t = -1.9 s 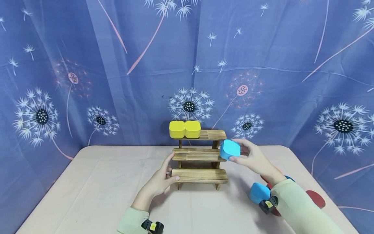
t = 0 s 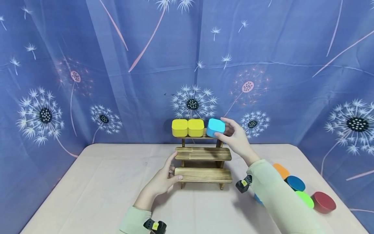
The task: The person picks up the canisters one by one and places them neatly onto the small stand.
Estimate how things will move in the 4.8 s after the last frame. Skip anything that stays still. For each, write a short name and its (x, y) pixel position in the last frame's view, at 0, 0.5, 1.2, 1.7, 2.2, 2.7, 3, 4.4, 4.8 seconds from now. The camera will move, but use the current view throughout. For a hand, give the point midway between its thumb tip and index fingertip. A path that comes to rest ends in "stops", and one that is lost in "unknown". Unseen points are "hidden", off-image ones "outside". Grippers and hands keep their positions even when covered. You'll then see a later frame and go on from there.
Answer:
right hand: (220, 125) (219, 127) (218, 126) (218, 127) (217, 127) (218, 126) (219, 126) (236, 139) (242, 144)

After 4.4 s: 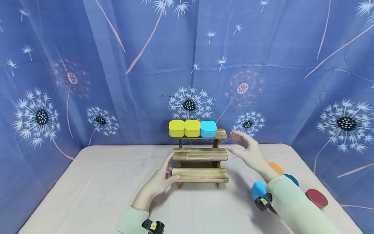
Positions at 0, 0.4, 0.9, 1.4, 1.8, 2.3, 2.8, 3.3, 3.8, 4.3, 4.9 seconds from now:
light blue square canister: (258, 191) (258, 191) (258, 191) (258, 191) (258, 191) (258, 191) (258, 191) (260, 192) (261, 191) (257, 186) (251, 177)
right hand: (232, 139) (237, 143) (245, 152) (251, 162) (254, 171) (258, 179) (260, 186) (260, 190) (260, 191) (257, 185) (252, 174)

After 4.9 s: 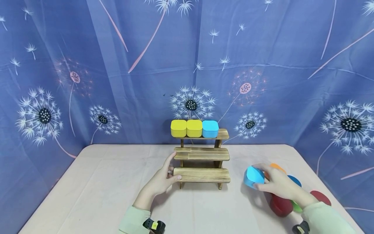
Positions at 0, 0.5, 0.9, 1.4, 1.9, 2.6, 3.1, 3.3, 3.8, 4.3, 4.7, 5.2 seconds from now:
light blue square canister: (254, 177) (250, 169) (246, 161) (245, 153) (243, 148) (237, 138) (232, 135) (230, 134) (228, 132) (226, 130) stops
right hand: (255, 174) (251, 166) (248, 158) (245, 149) (244, 143) (241, 134) (237, 131) (236, 131) (234, 130) (232, 131) stops

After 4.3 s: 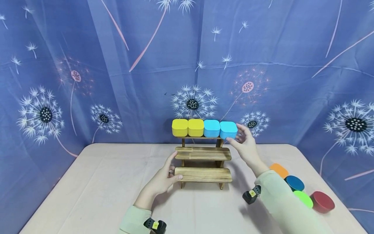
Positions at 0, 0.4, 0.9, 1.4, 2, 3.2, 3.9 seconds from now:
right hand: (234, 131) (232, 131) (232, 131) (237, 138) (243, 148) (278, 155) (281, 164)

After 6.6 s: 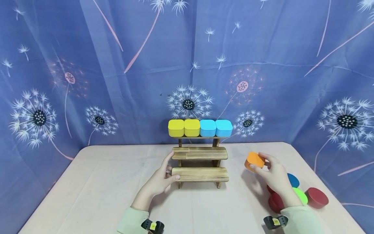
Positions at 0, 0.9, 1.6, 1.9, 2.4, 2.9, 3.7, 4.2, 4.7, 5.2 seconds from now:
orange square canister: (255, 162) (240, 156) (224, 154) (217, 153) (206, 152) (196, 151) (186, 152) (185, 152) (184, 151) (182, 149)
right hand: (257, 158) (243, 153) (226, 151) (218, 150) (207, 149) (197, 149) (186, 150) stops

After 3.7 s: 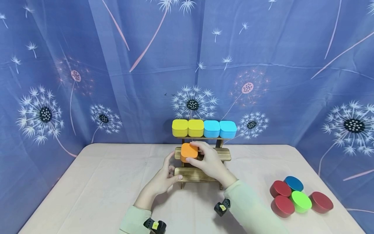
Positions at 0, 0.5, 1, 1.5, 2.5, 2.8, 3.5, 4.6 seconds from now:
right hand: (190, 150) (192, 152) (193, 151) (192, 149) (201, 154) (207, 157) (229, 161) (267, 173)

